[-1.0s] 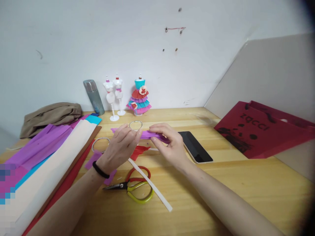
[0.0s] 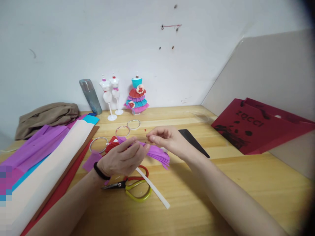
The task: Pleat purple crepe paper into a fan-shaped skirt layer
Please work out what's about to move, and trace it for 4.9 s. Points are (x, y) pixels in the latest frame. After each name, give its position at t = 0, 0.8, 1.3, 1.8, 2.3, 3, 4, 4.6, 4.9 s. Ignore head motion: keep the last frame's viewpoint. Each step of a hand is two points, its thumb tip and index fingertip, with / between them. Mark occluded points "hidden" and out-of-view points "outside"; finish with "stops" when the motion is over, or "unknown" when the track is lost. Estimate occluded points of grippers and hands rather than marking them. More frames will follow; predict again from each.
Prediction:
pleated purple crepe paper: (145, 146) (142, 140) (142, 140) (140, 138) (139, 136) (141, 141) (143, 142) (142, 140) (141, 139)
left hand: (138, 153)/(146, 151) (136, 148)/(144, 147) (135, 142)/(142, 139) (133, 141)/(140, 138) (131, 140)/(139, 136) (133, 143)/(141, 139) (138, 142)/(141, 144) (134, 140)/(141, 139) (135, 139)/(139, 142)
right hand: (148, 138)/(149, 139) (152, 130)/(160, 138) (145, 148)/(145, 138) (149, 136)/(153, 140) (148, 143)/(147, 136) (153, 139)/(150, 144) (147, 144)/(149, 147) (145, 142)/(143, 142) (145, 142)/(143, 143)

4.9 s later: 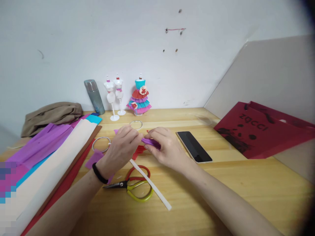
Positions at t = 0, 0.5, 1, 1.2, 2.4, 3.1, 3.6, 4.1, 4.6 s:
pleated purple crepe paper: (144, 140) (140, 138) (140, 133) (140, 133) (138, 135) (138, 136) (137, 136) (137, 137) (139, 134)
left hand: (139, 139)/(142, 142) (130, 131)/(131, 133) (141, 142)/(142, 132) (146, 146)/(148, 134) (146, 142)/(144, 134) (135, 134)/(135, 127) (123, 126)/(125, 120) (125, 125)/(124, 124) (123, 122)/(129, 116)

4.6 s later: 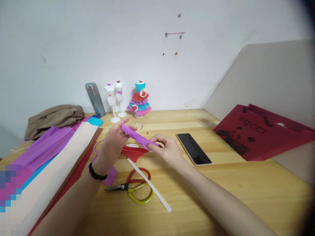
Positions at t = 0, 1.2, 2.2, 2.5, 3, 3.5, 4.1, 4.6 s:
pleated purple crepe paper: (139, 138) (138, 140) (137, 137) (139, 136) (139, 135) (139, 137) (139, 136) (145, 144)
left hand: (124, 127)/(130, 121) (140, 138)/(137, 139) (138, 134)/(133, 141) (137, 134)/(135, 135) (136, 138)/(134, 134) (136, 138)/(135, 134) (136, 135)/(134, 130) (144, 143)/(142, 139)
right hand: (147, 144)/(149, 147) (147, 144)/(148, 147) (151, 140)/(152, 142) (154, 139)/(153, 141) (154, 138)/(153, 139) (152, 141)/(156, 141) (151, 142)/(153, 135) (145, 151)/(145, 142)

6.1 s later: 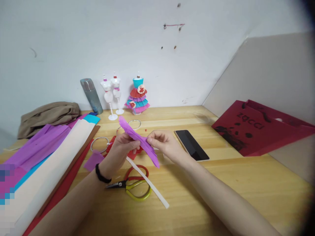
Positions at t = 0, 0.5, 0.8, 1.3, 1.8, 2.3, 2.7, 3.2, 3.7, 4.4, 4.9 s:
left hand: (143, 142)/(139, 143) (143, 142)/(139, 144) (141, 144)/(140, 144) (142, 147)/(143, 141) (142, 140)/(138, 141) (143, 142)/(139, 137) (142, 140)/(136, 132) (145, 144)/(145, 144) (143, 141)/(141, 150) stops
right hand: (145, 139)/(149, 144) (145, 137)/(150, 145) (144, 140)/(149, 148) (143, 146)/(147, 155) (143, 142)/(143, 135) (142, 146)/(137, 137) (140, 148)/(138, 148) (138, 147)/(140, 147) (141, 144)/(142, 148) (142, 144)/(142, 148) (141, 147)/(140, 153)

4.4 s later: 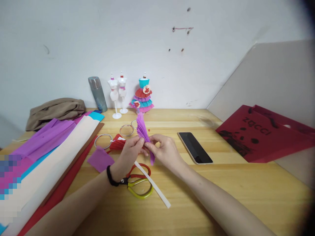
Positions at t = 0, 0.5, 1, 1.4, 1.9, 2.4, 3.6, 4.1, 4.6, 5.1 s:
pleated purple crepe paper: (146, 138) (145, 138) (146, 138) (146, 138) (146, 137) (145, 137) (146, 141) (145, 140) (145, 141) (143, 147)
left hand: (148, 138)/(149, 147) (149, 140)/(147, 147) (149, 140)/(147, 147) (148, 140)/(147, 147) (150, 139)/(147, 147) (151, 140)/(147, 148) (148, 141)/(148, 146) (148, 139)/(147, 141) (147, 138)/(148, 139) (144, 140)/(144, 146)
right hand: (146, 142)/(146, 146) (145, 145)/(144, 151) (144, 143)/(149, 145) (144, 142)/(149, 145) (143, 144)/(148, 146) (143, 142)/(147, 146) (144, 145)/(146, 150) (144, 146)/(146, 151) (143, 146)/(146, 153) (152, 140)/(144, 135)

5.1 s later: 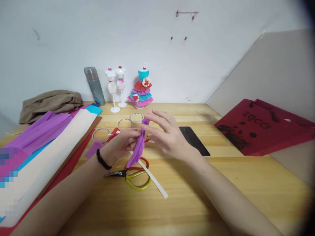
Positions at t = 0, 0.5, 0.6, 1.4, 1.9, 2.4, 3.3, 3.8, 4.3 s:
pleated purple crepe paper: (141, 140) (138, 133) (140, 127) (147, 136) (148, 129) (146, 127) (136, 118) (143, 119) (135, 124)
left hand: (143, 133)/(142, 139) (142, 129)/(145, 134) (142, 131)/(143, 136) (147, 136)/(146, 132) (128, 116)/(129, 112) (84, 92)/(80, 89) (89, 98)/(89, 91) (132, 123)/(132, 127) (114, 127)/(106, 135)
right hand: (151, 133)/(142, 128) (150, 132)/(147, 135) (150, 133)/(148, 136) (146, 143)/(142, 144) (146, 135)/(149, 136) (151, 132)/(150, 135) (140, 124)/(138, 126) (142, 125)/(143, 125) (139, 127)/(139, 130)

